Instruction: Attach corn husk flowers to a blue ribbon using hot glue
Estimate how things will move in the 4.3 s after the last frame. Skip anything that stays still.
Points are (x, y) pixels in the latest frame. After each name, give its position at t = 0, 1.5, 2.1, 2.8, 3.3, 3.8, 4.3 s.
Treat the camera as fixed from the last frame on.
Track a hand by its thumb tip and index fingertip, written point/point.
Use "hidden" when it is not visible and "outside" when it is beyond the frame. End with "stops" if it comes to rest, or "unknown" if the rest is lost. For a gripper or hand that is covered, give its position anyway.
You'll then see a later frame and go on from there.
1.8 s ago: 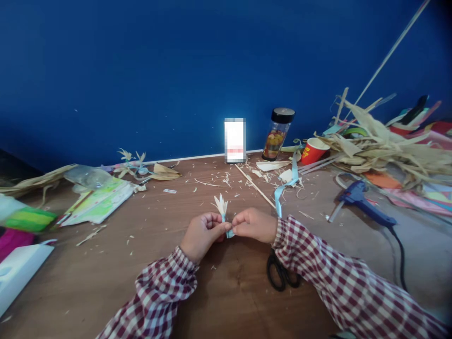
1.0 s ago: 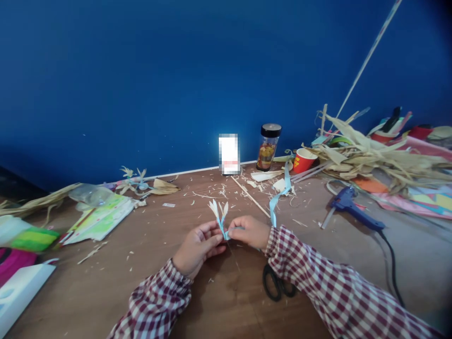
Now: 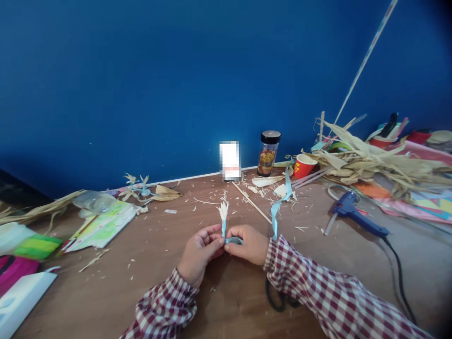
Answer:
left hand: (226, 238)/(221, 227) (229, 237)/(232, 243) (229, 240)/(230, 237) (225, 241)/(228, 239) (227, 240)/(227, 236) (228, 243)/(229, 245) (227, 237)/(226, 243)
right hand: (226, 245)/(230, 246) (230, 228)/(232, 234) (228, 233)/(227, 240) (228, 237)/(229, 243) (227, 234)/(229, 240) (228, 234)/(229, 239) (228, 233)/(227, 236)

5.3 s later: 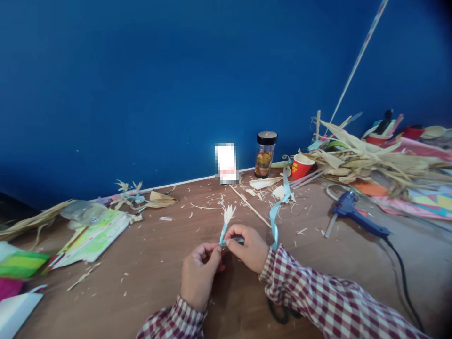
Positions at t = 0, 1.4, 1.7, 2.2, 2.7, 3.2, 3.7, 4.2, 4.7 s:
corn husk flower sprig: (225, 226) (232, 225) (231, 226) (223, 226) (222, 226) (224, 229) (226, 223) (221, 225) (212, 230)
left hand: (223, 247)/(222, 248) (228, 250)/(229, 252) (223, 245)/(225, 246) (224, 246)/(224, 251) (222, 246)/(222, 248) (219, 250)/(221, 256) (224, 253)/(229, 242) (221, 244)/(223, 238) (219, 241)/(220, 236)
right hand: (228, 241)/(227, 244) (226, 237)/(228, 243) (226, 236)/(230, 245) (225, 235)/(222, 242) (222, 248)/(226, 249) (223, 247)/(223, 253) (226, 239)/(227, 244) (224, 243)/(225, 247) (223, 247)/(225, 250)

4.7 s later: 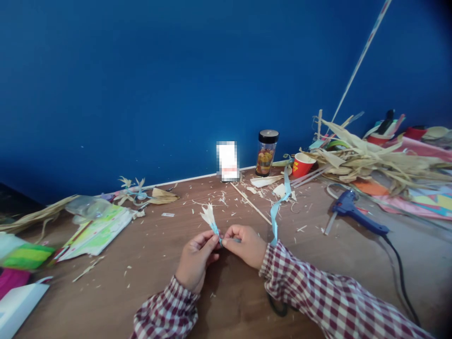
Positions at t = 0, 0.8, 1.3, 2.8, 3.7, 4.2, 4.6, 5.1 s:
corn husk flower sprig: (213, 225) (214, 228) (216, 232) (213, 236) stops
light blue ribbon: (274, 218) (274, 220) (275, 217) (282, 228) (283, 234) (284, 232) (284, 233) (278, 223)
blue hot glue gun: (352, 208) (352, 208) (352, 208) (352, 208) (355, 199) (386, 186) (361, 202) (252, 252)
left hand: (220, 236)/(221, 231) (221, 239)/(220, 238) (221, 242)/(217, 236) (221, 249)/(224, 242) (224, 250)/(223, 242) (224, 249)/(222, 242) (221, 250)/(224, 242) (218, 247)/(225, 242)
right hand: (224, 242)/(226, 245) (230, 244)/(228, 243) (244, 238)/(243, 241) (259, 264)/(251, 257) (377, 214)/(372, 201) (398, 204)/(394, 193) (367, 217)/(362, 219) (264, 257)/(264, 273)

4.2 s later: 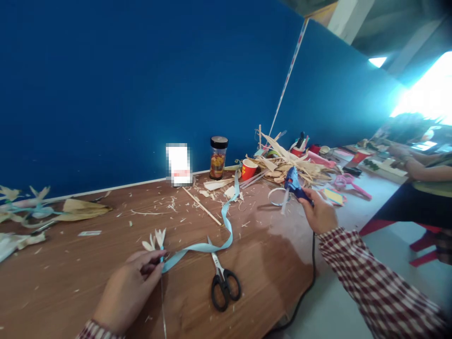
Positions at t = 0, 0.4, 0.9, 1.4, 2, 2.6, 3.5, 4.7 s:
light blue ribbon: (230, 232) (229, 232) (223, 225) stops
blue hot glue gun: (295, 186) (277, 199) (187, 260) (181, 262) (180, 263) (180, 260) stops
right hand: (301, 198)/(300, 191) (282, 209)/(280, 211) (204, 260)/(206, 276) (199, 261)/(198, 278) (199, 261)/(201, 276) stops

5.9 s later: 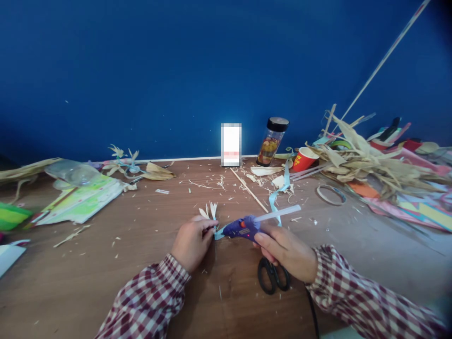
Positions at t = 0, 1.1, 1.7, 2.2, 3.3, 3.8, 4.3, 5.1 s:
corn husk flower sprig: (211, 217) (211, 216) (212, 216) (214, 216) (228, 210) (220, 213) stops
light blue ribbon: (274, 207) (274, 206) (276, 209) (279, 218) (282, 208) (276, 207) stops
blue hot glue gun: (244, 229) (247, 225) (247, 231) (342, 202) (348, 207) stops
left hand: (213, 229)/(221, 225) (213, 229)/(221, 225) (213, 228)/(220, 225) (216, 228)/(213, 227) (232, 220)/(228, 222) (228, 221)/(223, 227) (233, 224)/(224, 228) (234, 224)/(221, 226)
right hand: (257, 233)/(257, 250) (259, 230)/(259, 248) (262, 237)/(262, 254) (353, 219)/(352, 203) unknown

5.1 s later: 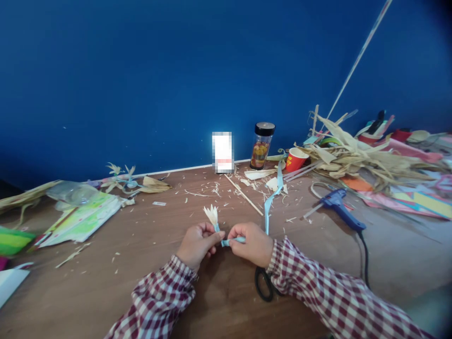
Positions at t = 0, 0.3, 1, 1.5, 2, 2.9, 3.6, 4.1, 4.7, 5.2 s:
corn husk flower sprig: (215, 223) (217, 224) (219, 225) (216, 224) (215, 224) (218, 222) (220, 224) (224, 214) (221, 219) (221, 218)
left hand: (228, 230)/(216, 234) (228, 233)/(215, 234) (230, 236)/(220, 236) (230, 234)/(218, 237) (229, 234)/(218, 236) (225, 234)/(225, 233) (227, 235)/(226, 234) (229, 233)/(231, 226) (220, 227)/(212, 211) (226, 232)/(220, 216)
right hand: (231, 244)/(230, 246) (231, 243)/(230, 246) (230, 247)/(231, 250) (229, 251)/(230, 249) (229, 249)/(232, 251) (230, 242)/(230, 249) (229, 246)/(232, 249) (230, 234)/(231, 239) (227, 240)/(230, 243) (227, 240)/(230, 243)

